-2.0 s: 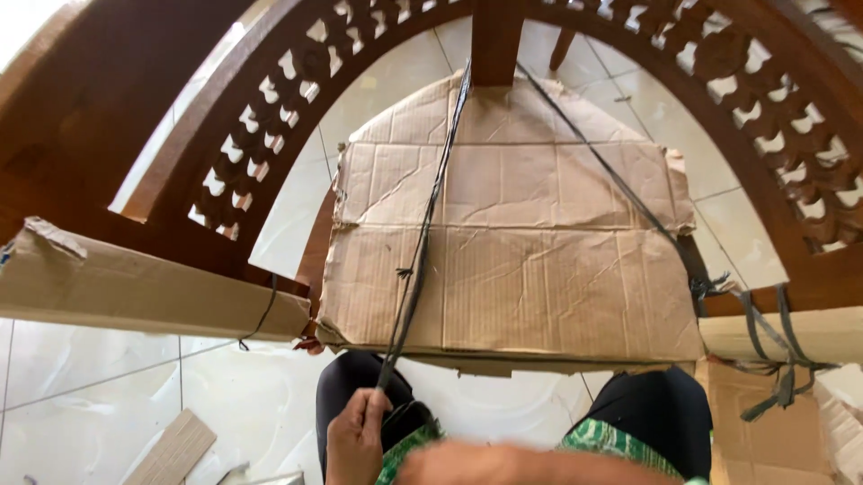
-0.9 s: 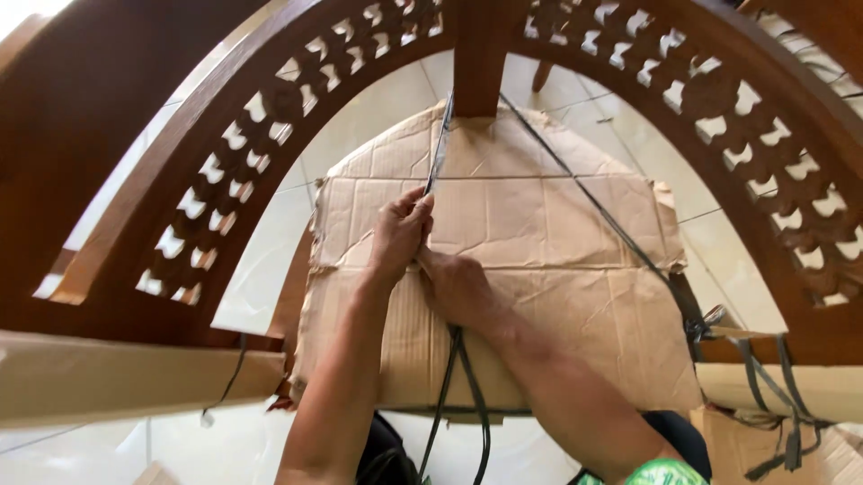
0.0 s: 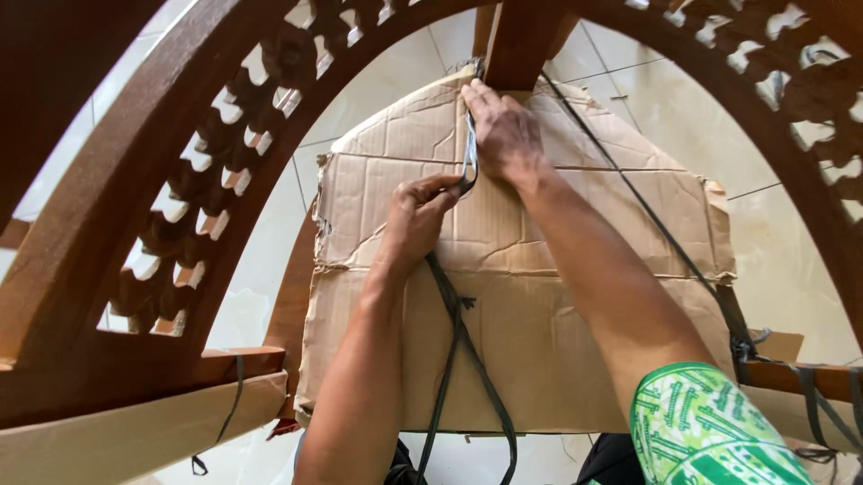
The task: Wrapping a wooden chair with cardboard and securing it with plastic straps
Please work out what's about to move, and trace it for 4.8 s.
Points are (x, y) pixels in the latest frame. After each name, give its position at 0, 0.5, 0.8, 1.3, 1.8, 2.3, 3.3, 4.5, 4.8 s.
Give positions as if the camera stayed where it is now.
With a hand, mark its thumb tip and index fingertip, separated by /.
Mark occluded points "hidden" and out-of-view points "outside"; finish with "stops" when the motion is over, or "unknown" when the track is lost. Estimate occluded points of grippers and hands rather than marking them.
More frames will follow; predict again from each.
long black plastic strap: (449, 299) (448, 302) (443, 302) (443, 264) (406, 334) (415, 343) (370, 374) (421, 419) (413, 452)
left hand: (458, 191)/(466, 180) (458, 202)/(466, 189) (462, 204)/(470, 199) (427, 292)/(434, 291) (380, 377)/(402, 384) (369, 449)/(385, 471) outside outside outside
right hand: (483, 120)/(469, 83) (523, 108)/(547, 81) (526, 120)/(519, 71) (452, 240)/(458, 234) (433, 277)/(436, 266) (432, 270)/(444, 264) (405, 353)/(398, 342) outside/(327, 482) outside

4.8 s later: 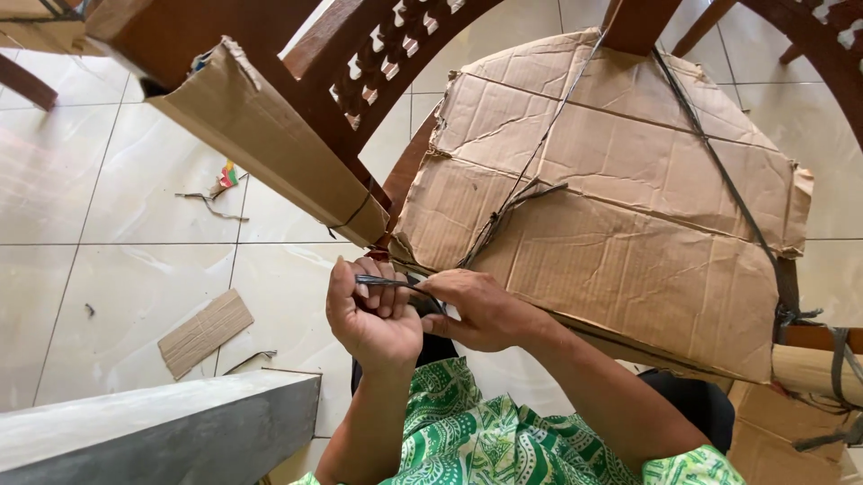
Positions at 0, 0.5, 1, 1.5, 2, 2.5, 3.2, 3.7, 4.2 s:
long black plastic strap: (479, 245) (460, 264) (466, 231) (429, 240) (428, 234) (417, 244) (342, 258) (399, 279) (360, 324)
left hand: (339, 265)/(357, 301) (285, 255)/(325, 263) (294, 257)/(320, 252) (307, 256)/(327, 255) (280, 190)/(290, 198) (259, 336)/(258, 365) (272, 392)/(263, 422) (248, 397)/(241, 427) (377, 407)/(367, 433)
right hand: (419, 322)/(417, 305) (481, 278)/(461, 277) (455, 235)/(441, 237) (402, 166)/(399, 175) (390, 176)/(384, 184) (434, 211)/(416, 199) (338, 358)/(323, 328) (480, 386)/(479, 384) (545, 385)/(534, 366)

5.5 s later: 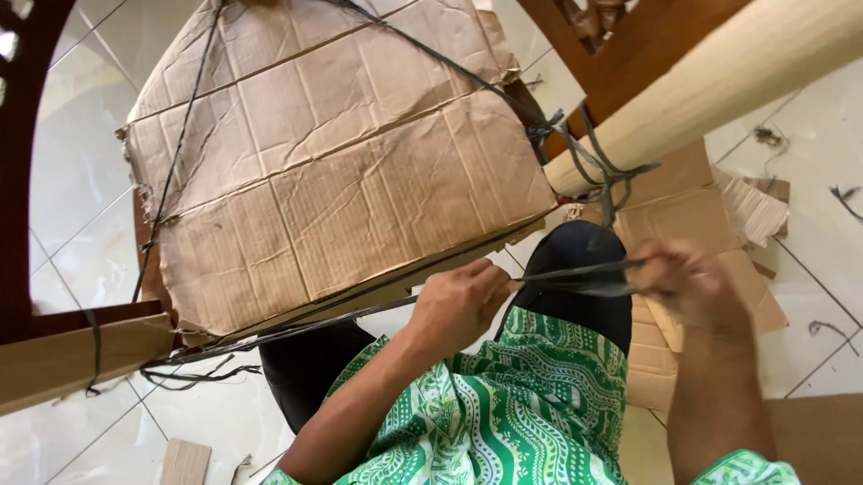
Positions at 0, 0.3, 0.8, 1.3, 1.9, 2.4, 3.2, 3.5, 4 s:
long black plastic strap: (391, 306) (406, 282) (403, 258) (528, 263) (589, 277) (562, 275) (552, 268) (576, 228) (503, 96)
left hand: (512, 285)/(500, 289) (523, 253)/(506, 251) (518, 216)/(504, 224) (549, 231)/(532, 232) (565, 280)/(546, 284) (701, 269)/(699, 259) (527, 188)/(528, 202) (553, 85)/(523, 89) (349, 53)/(365, 75)
right hand: (662, 267)/(638, 262) (798, 240)/(783, 260) (767, 239)/(756, 236) (847, 269)/(824, 285) outside (689, 267)/(689, 248) (714, 167)/(706, 172) (686, 114)/(670, 124) (654, 158)/(645, 160)

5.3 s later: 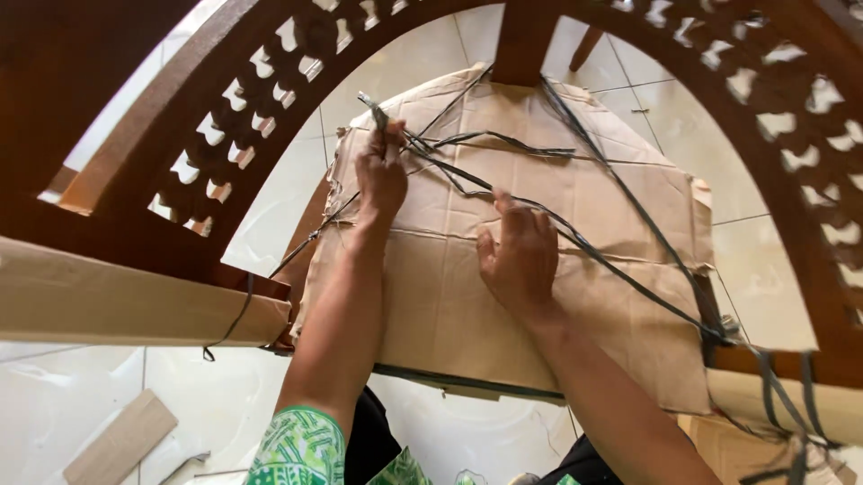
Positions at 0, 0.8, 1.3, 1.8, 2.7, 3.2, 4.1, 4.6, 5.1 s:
long black plastic strap: (472, 179) (534, 235) (523, 227) (520, 224) (532, 217) (505, 203) (517, 204) (464, 190) (506, 219)
right hand: (485, 231)/(498, 191) (442, 175)/(452, 184) (442, 179)/(438, 175) (443, 179)/(442, 176) (451, 173)/(448, 160) (432, 198)/(449, 150) (444, 187)/(449, 144) (475, 214)/(468, 204) (496, 265)/(484, 263)

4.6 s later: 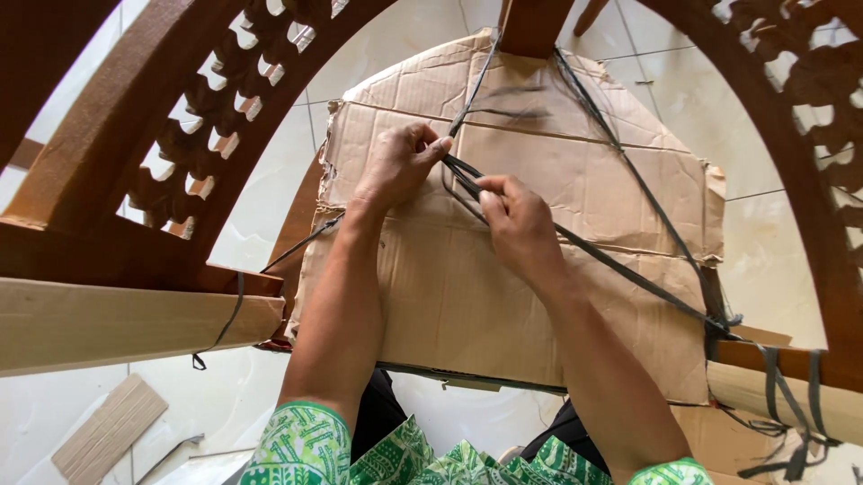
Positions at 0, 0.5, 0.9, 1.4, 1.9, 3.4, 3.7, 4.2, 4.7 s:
long black plastic strap: (469, 175) (515, 209) (522, 211) (528, 221) (524, 226) (484, 207) (500, 220) (531, 238) (538, 235)
left hand: (444, 146)/(440, 154) (497, 202)/(501, 191) (489, 182)/(486, 180) (397, 225)/(384, 212) (293, 360)/(312, 360) (335, 362)/(356, 373) (350, 361)/(374, 371) (351, 357)/(372, 366) (375, 364)/(392, 372)
right hand: (483, 203)/(475, 191) (505, 259)/(492, 256) (545, 271)/(533, 273) (587, 295)/(575, 304) (585, 295)/(575, 300) (454, 256)/(446, 255) (508, 274)/(499, 286) (610, 298)/(598, 312) (582, 330)/(573, 334)

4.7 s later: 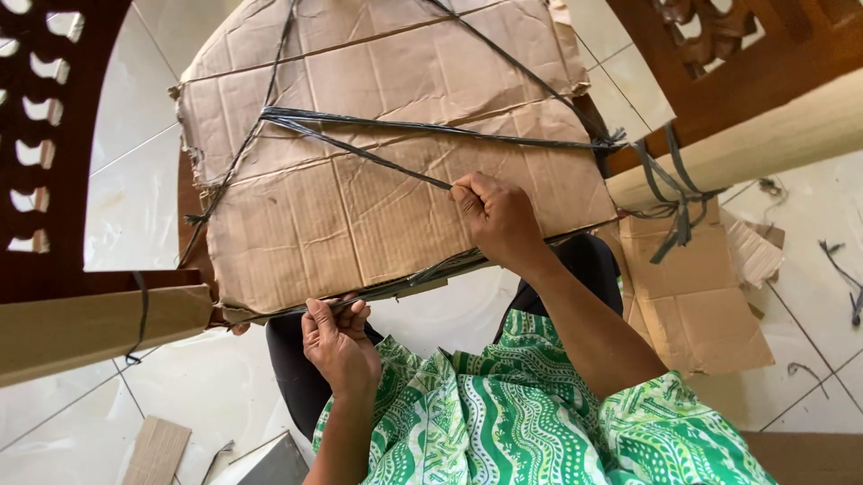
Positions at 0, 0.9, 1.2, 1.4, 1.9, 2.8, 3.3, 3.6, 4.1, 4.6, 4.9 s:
long black plastic strap: (391, 127) (416, 130) (425, 127) (422, 127) (429, 130) (401, 126) (406, 119) (422, 115) (411, 124) (423, 129) (426, 122)
left hand: (309, 305)/(330, 306) (479, 273)/(503, 292) (538, 255)/(557, 279) (546, 259)/(559, 276) (558, 261)/(552, 291) (511, 121)/(523, 103) (454, 119)/(468, 111) (437, 120)/(438, 109) (326, 121)/(324, 109) (359, 89)/(357, 97) (384, 45)/(378, 66)
right hand: (457, 193)/(454, 200) (488, 207)/(485, 220) (506, 207)/(501, 220) (510, 213)/(502, 221) (554, 192)/(544, 203) (539, 190)/(529, 203) (546, 211)/(538, 221) (584, 223)/(574, 235) (635, 126)/(606, 153) (597, 30)/(576, 24) (533, 30)/(547, 2)

